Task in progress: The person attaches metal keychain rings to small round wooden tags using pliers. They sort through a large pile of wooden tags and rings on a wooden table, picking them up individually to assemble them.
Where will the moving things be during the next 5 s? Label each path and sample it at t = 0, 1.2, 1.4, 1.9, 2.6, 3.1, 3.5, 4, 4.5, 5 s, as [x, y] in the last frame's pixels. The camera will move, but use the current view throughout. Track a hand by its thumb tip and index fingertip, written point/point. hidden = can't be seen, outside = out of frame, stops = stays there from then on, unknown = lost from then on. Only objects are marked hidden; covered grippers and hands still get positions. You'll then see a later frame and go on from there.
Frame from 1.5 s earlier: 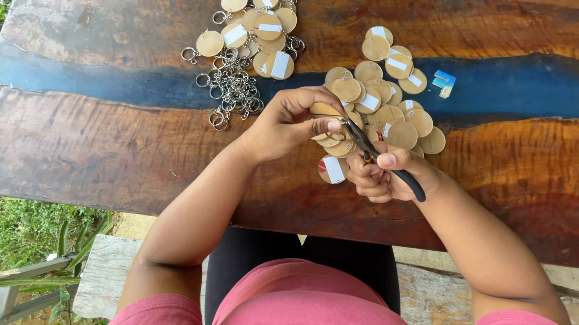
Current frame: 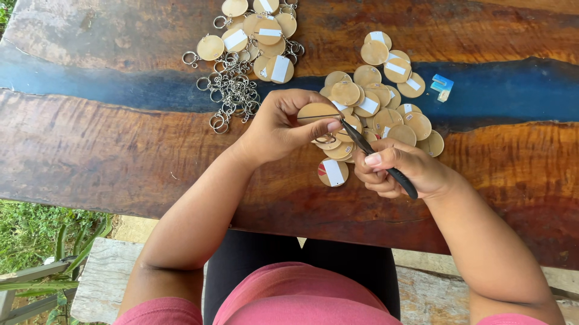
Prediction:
black-handled pliers: [373, 153] [355, 151] [357, 153] [370, 144] [382, 127] [384, 123] [352, 142] [351, 142] [353, 135] [516, 56]
round wooden tag with key ring: [318, 114] [323, 126] [325, 127] [324, 122] [333, 134] [334, 132] [320, 117] [318, 115] [317, 106] [252, 39]
left hand: [338, 126]/[340, 117] [344, 124]/[342, 114] [346, 126]/[343, 117] [345, 120]/[343, 109] [354, 132]/[353, 123] [352, 136]/[348, 127] [339, 114]/[334, 110] [334, 107]/[331, 103] [333, 99]/[330, 97] [255, 54]/[244, 27]
right hand: [367, 161]/[380, 171] [348, 153]/[345, 148] [339, 166]/[344, 160] [356, 153]/[360, 155] [361, 133]/[361, 128] [368, 128]/[362, 129] [354, 157]/[345, 131] [341, 149]/[341, 142] [356, 133]/[342, 131] [520, 57]/[508, 69]

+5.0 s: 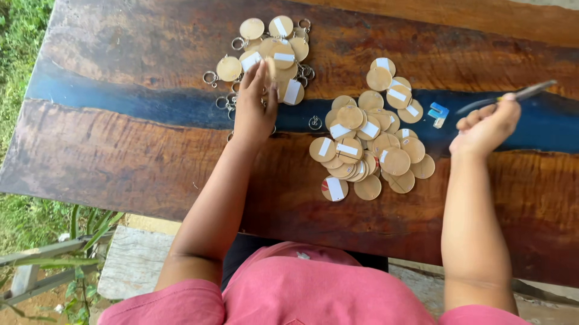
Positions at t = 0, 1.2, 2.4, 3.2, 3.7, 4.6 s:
black-handled pliers: [507, 97] [491, 94] [356, 138] [373, 136] stops
left hand: [273, 85]/[265, 61] [278, 98]/[278, 97] [336, 135]/[335, 134] [314, 129]/[311, 114] [316, 133]/[315, 123] [323, 119]/[324, 118]
right hand: [509, 99]/[499, 108] [491, 93]/[483, 98] [345, 139]/[343, 133] [361, 136]/[361, 133] [367, 130]/[367, 130] [361, 133]/[361, 134]

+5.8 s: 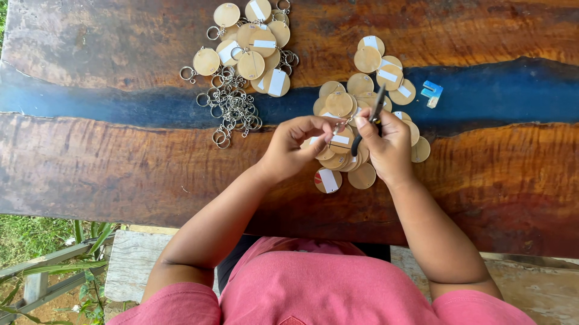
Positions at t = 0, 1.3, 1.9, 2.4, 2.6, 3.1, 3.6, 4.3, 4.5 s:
black-handled pliers: [373, 121] [360, 129] [366, 123] [357, 128] [354, 130] [358, 128] [362, 127] [349, 134] [349, 134]
metal key ring with chain: [342, 125] [343, 132] [347, 125] [339, 134] [337, 135] [339, 131] [341, 133] [334, 136] [335, 136]
round wooden tag with white label: [313, 144] [313, 144] [313, 144] [313, 144] [313, 144] [317, 143] [298, 133] hidden hidden
left hand: [332, 138]/[332, 134] [327, 128]/[328, 120] [304, 121]/[306, 110] [333, 135]/[333, 129] [333, 133]/[333, 131] [314, 154]/[322, 132] [319, 133]/[324, 127] [329, 134]/[331, 127] [329, 137]/[333, 128]
right hand: [359, 116]/[359, 116] [348, 127]/[347, 126] [352, 124]/[351, 123] [343, 127]/[342, 125] [340, 131]/[341, 130] [345, 130]/[347, 128] [349, 128]/[350, 125] [336, 138]/[337, 138] [337, 138]/[338, 137]

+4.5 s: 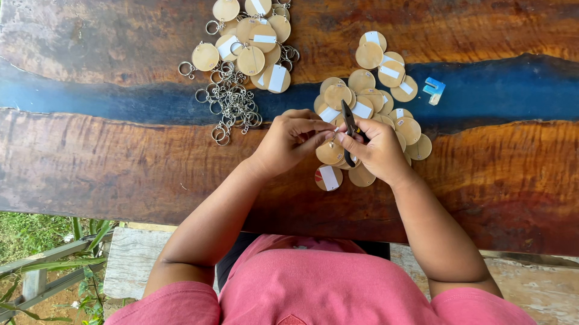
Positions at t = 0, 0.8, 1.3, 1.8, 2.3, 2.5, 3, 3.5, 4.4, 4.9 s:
black-handled pliers: [350, 132] [353, 129] [352, 132] [357, 132] [358, 138] [349, 134] [337, 152] [336, 152] [347, 148] [339, 156]
round wooden tag with white label: [318, 136] [317, 132] [317, 135] [322, 134] [319, 136] [315, 132] [308, 120] [312, 127] [308, 121] [312, 123]
left hand: [330, 135]/[334, 126] [336, 133]/[335, 124] [332, 133]/[334, 124] [337, 136]/[339, 125] [335, 136]/[335, 128] [332, 131]/[331, 125] [320, 118]/[320, 114] [326, 125]/[327, 118] [322, 120]/[321, 114] [327, 128]/[328, 123]
right hand: [338, 136]/[339, 135] [340, 128]/[341, 129] [337, 130]/[342, 128] [342, 130]/[343, 129] [339, 135]/[343, 132] [355, 137]/[345, 125] [334, 158]/[334, 133] [324, 163]/[325, 140] [347, 151]/[339, 131] [338, 163]/[330, 136]

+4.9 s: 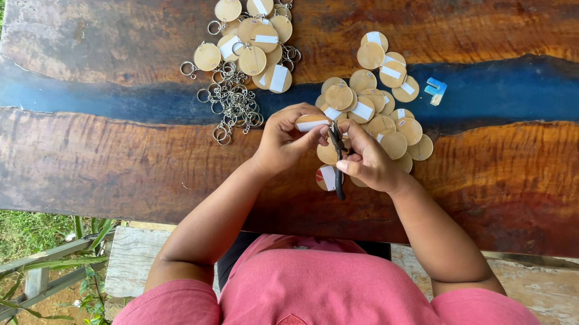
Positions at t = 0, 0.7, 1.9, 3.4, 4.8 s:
black-handled pliers: [339, 155] [340, 155] [337, 153] [352, 177] [338, 177]
round wooden tag with white label: [312, 123] [313, 126] [312, 128] [313, 140] [314, 152]
left hand: [327, 128]/[328, 123] [329, 132]/[330, 129] [330, 127]/[329, 122] [324, 149]/[329, 142] [320, 163]/[325, 159]
right hand: [337, 163]/[330, 136] [329, 159]/[329, 141] [331, 155]/[326, 142] [353, 190]/[340, 181] [324, 188]/[336, 163]

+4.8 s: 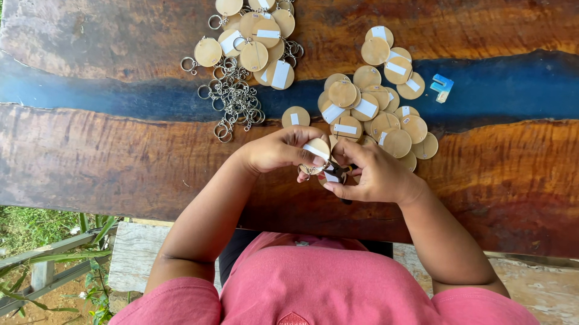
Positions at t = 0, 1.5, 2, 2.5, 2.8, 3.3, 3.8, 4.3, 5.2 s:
black-handled pliers: [340, 177] [337, 166] [340, 161] [340, 147] [383, 108] [422, 101] [454, 88] [446, 91] [359, 133]
metal key ring with chain: [308, 169] [321, 147] [322, 148] hidden hidden hidden hidden hidden hidden
round wooden tag with white label: [316, 151] [315, 125] [317, 127] [313, 118] [295, 88] [275, 72] stops
metal key ring with chain: hidden hidden hidden hidden hidden hidden [248, 132] [236, 145] [296, 139]
left hand: [322, 163]/[327, 158] [325, 136]/[331, 128] [327, 139]/[332, 132] [325, 125]/[327, 120] [288, 94]/[296, 92] [217, 81]/[221, 64] [258, 134]/[252, 133] [244, 141]/[242, 144] [284, 126]/[289, 127]
right hand: [325, 188]/[338, 163] [337, 174]/[337, 153] [329, 168]/[335, 152] [344, 144]/[341, 133] [388, 107]/[387, 101] [428, 104]/[432, 105] [443, 94]/[465, 82] [437, 97]/[456, 87] [345, 127]/[352, 114]

